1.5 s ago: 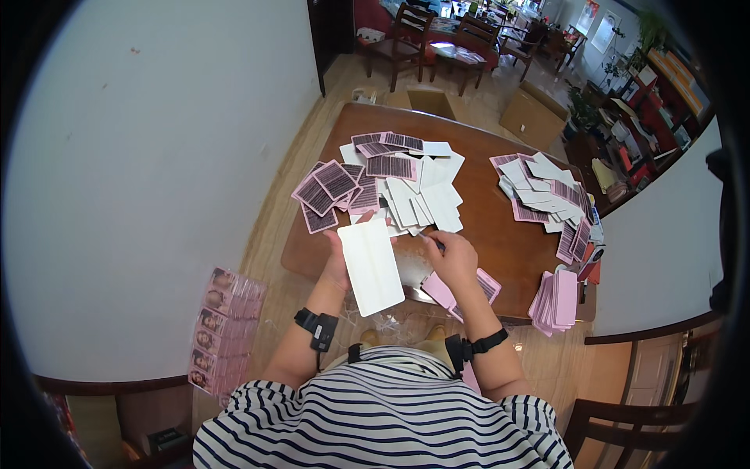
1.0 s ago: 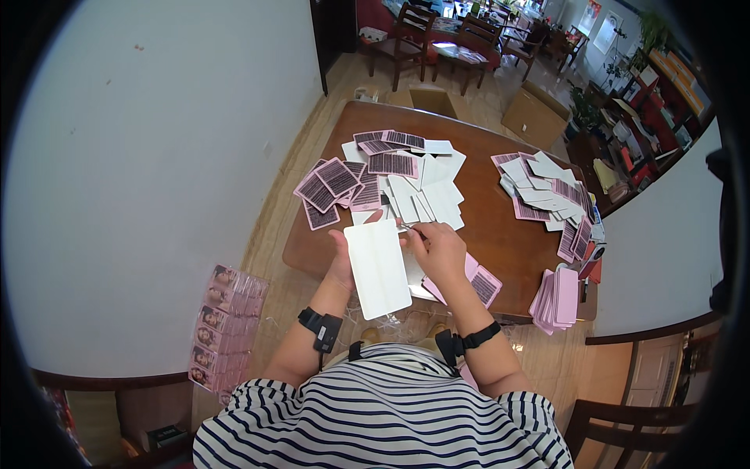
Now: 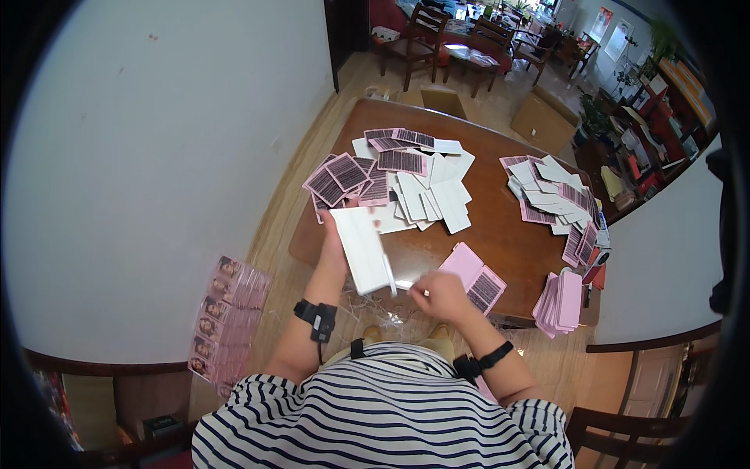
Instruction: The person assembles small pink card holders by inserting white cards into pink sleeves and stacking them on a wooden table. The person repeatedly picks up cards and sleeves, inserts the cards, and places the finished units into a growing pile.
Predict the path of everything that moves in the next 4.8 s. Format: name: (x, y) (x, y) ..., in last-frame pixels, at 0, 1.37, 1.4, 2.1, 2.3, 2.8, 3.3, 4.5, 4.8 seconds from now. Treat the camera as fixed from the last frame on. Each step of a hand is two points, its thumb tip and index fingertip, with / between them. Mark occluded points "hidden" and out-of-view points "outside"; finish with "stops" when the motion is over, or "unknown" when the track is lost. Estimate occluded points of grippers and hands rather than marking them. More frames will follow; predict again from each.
eyelash card with white back: (362, 249) (496, 252) (493, 254) (464, 274) (463, 275) (462, 276) (462, 274) (459, 276) hidden
pink hinged lash case: (471, 279) (479, 277) (477, 278) (473, 272) (473, 271) (474, 272) (476, 270) (484, 282) (492, 289)
blue tweezers: (412, 288) hidden hidden hidden hidden hidden (493, 276) (499, 294) hidden
left hand: (318, 211)/(359, 199) (435, 286)/(428, 281) (435, 283)/(429, 278) (439, 281)/(434, 279) (439, 281)/(434, 278) (439, 282)/(433, 279) (438, 282)/(432, 279) (428, 284)/(425, 286) (431, 295)/(435, 287)
right hand: (414, 295)/(421, 295) (524, 252)/(523, 250) (521, 253)/(520, 252) (492, 274)/(489, 275) (491, 276)/(488, 276) (490, 277)/(488, 277) (492, 276)/(492, 273) (490, 295)/(489, 292) (487, 283)/(489, 281)

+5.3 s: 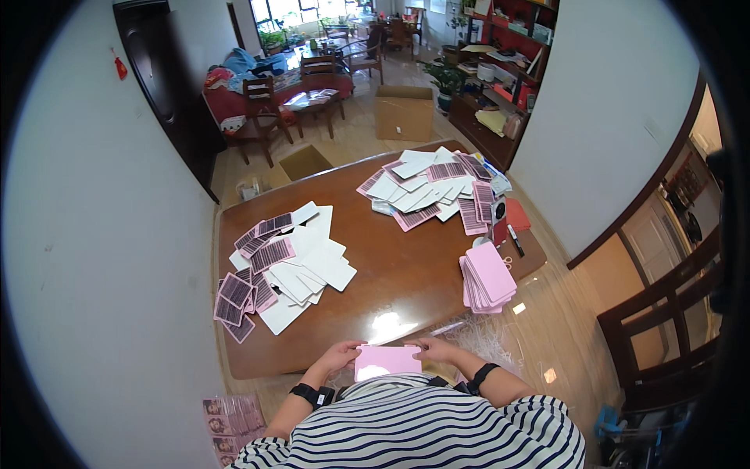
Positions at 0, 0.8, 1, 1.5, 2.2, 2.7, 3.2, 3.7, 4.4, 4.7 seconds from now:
pink hinged lash case: (388, 362) (496, 265) (495, 269) (490, 275) (427, 283) (422, 277) (425, 262) (418, 275) (372, 249) (273, 221)
blue tweezers: hidden hidden (517, 288) hidden hidden (465, 256) stops
stack of filled pink cases: (487, 278) (487, 278) (483, 281) (482, 285) (423, 290) (419, 284) (413, 254) (414, 260) (380, 256) (286, 231)
left hand: (360, 351)/(367, 345) (435, 275)/(426, 273) (467, 280)/(447, 281) (479, 274)/(476, 282) (415, 280)/(422, 288) (408, 280)/(414, 285) (420, 291)/(381, 248) (420, 300)/(383, 254) (378, 256)/(369, 256) (273, 244)/(277, 242)
right hand: (412, 357)/(404, 344) (502, 293)/(508, 279) (505, 292)/(514, 283) (504, 274)/(486, 281) (441, 281)/(435, 285) (443, 274)/(443, 258) (432, 287)/(432, 235) (430, 297)/(416, 280) (396, 254)/(385, 248) (303, 218)/(299, 226)

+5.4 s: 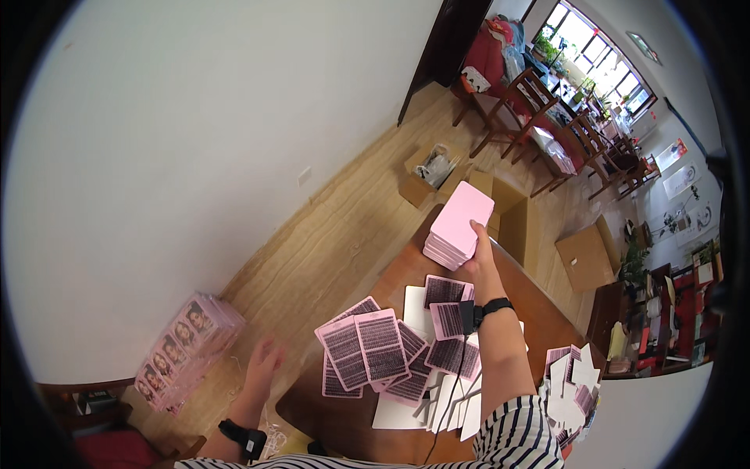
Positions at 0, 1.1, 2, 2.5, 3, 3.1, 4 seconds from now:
pink hinged lash case: (463, 218) (485, 233) hidden hidden hidden hidden hidden
left hand: (276, 351)/(274, 340) (342, 380)/(345, 369) outside outside outside outside outside
right hand: (472, 221)/(461, 218) (542, 400)/(532, 393) outside outside outside outside outside

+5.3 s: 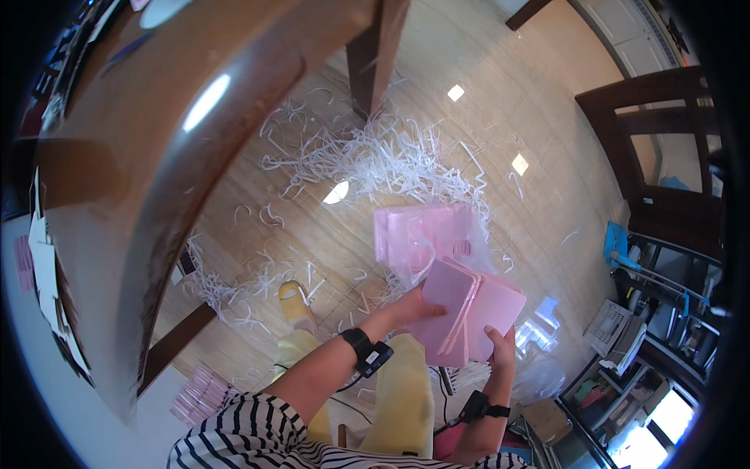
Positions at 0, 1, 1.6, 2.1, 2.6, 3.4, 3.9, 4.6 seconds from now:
bunch of empty pink cases: (466, 313) (106, 170) (86, 173) (86, 167) stops
left hand: (447, 312)/(448, 280) (67, 202)/(89, 183) (80, 200)/(76, 202) unknown
right hand: (487, 329)/(495, 309) (77, 138)/(121, 97) (59, 146)/(64, 69) unknown

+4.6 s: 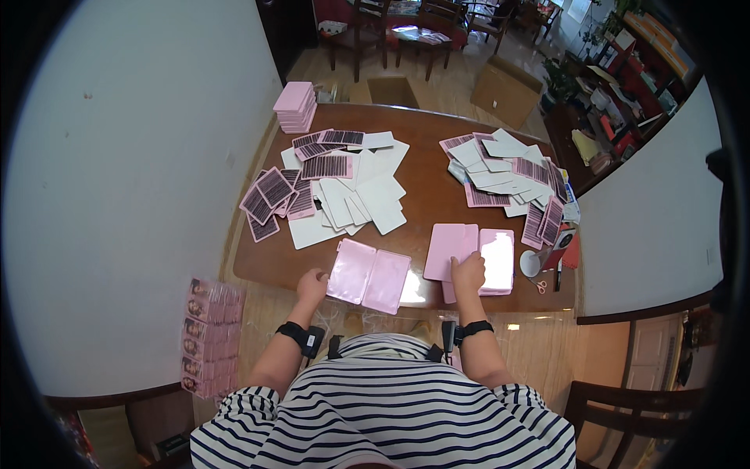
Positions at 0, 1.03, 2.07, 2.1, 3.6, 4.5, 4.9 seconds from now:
empty pink hinged case: (369, 276) (390, 279) (390, 279) (390, 279) hidden hidden hidden
empty pink hinged case: (446, 251) (426, 240) (427, 221) (427, 222) (380, 275) (387, 277) (387, 277)
empty pink hinged case: (497, 258) (497, 258) (497, 258) (497, 258) (496, 254) (467, 222) (454, 224)
left hand: (325, 275)/(321, 272) (430, 261)/(409, 225) (426, 195)/(418, 204) (424, 194)/(419, 205) (376, 251)/(368, 241) (451, 227)/(449, 195) (446, 233)/(443, 208)
right hand: (455, 258)/(473, 255) (451, 251)/(452, 250) (409, 223)/(437, 204) (409, 224)/(437, 205) (482, 270)/(507, 263) (448, 225)/(460, 202) (425, 225)/(426, 201)

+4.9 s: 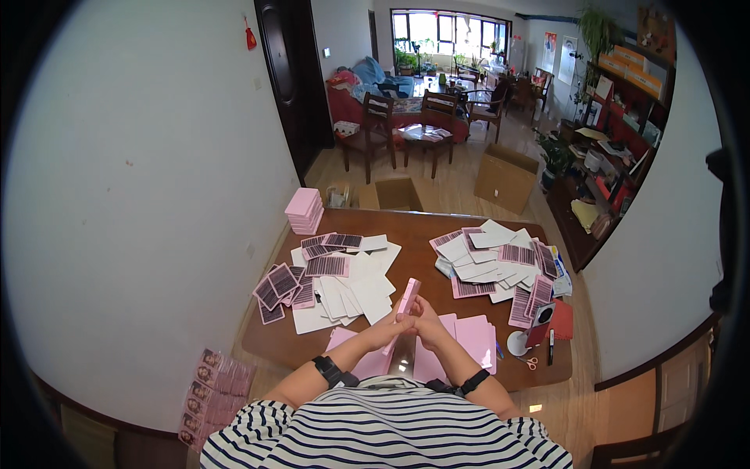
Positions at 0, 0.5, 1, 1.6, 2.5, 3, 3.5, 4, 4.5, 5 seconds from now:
empty pink hinged case: (403, 311) (396, 305) (374, 313) (357, 357) (355, 353) (355, 353) (355, 353) (355, 353) hidden hidden
empty pink hinged case: (476, 342) (476, 342) (476, 342) (474, 339) (433, 322) (420, 318) (409, 314) (377, 320) (359, 360) (348, 350)
empty pink hinged case: (428, 361) (428, 361) (428, 361) (428, 361) (428, 361) (428, 361) (428, 361) (428, 358) (429, 356) (427, 339)
left hand: (414, 320)/(417, 300) (395, 280)/(398, 291) (352, 326)/(357, 327) (319, 359)/(321, 359) (441, 322)/(437, 298) (429, 326)/(429, 307) (402, 284)/(407, 300) (351, 334)/(358, 337) (322, 358)/(324, 359) (413, 338)/(402, 326)
right hand: (397, 315)/(403, 295) (389, 306)/(414, 288) (393, 318)/(404, 305) (470, 354)/(498, 339) (433, 332)/(442, 308) (408, 325)/(424, 300) (393, 317)/(423, 295) (384, 325)/(392, 307) (428, 356)/(441, 358) (430, 358)/(438, 361)

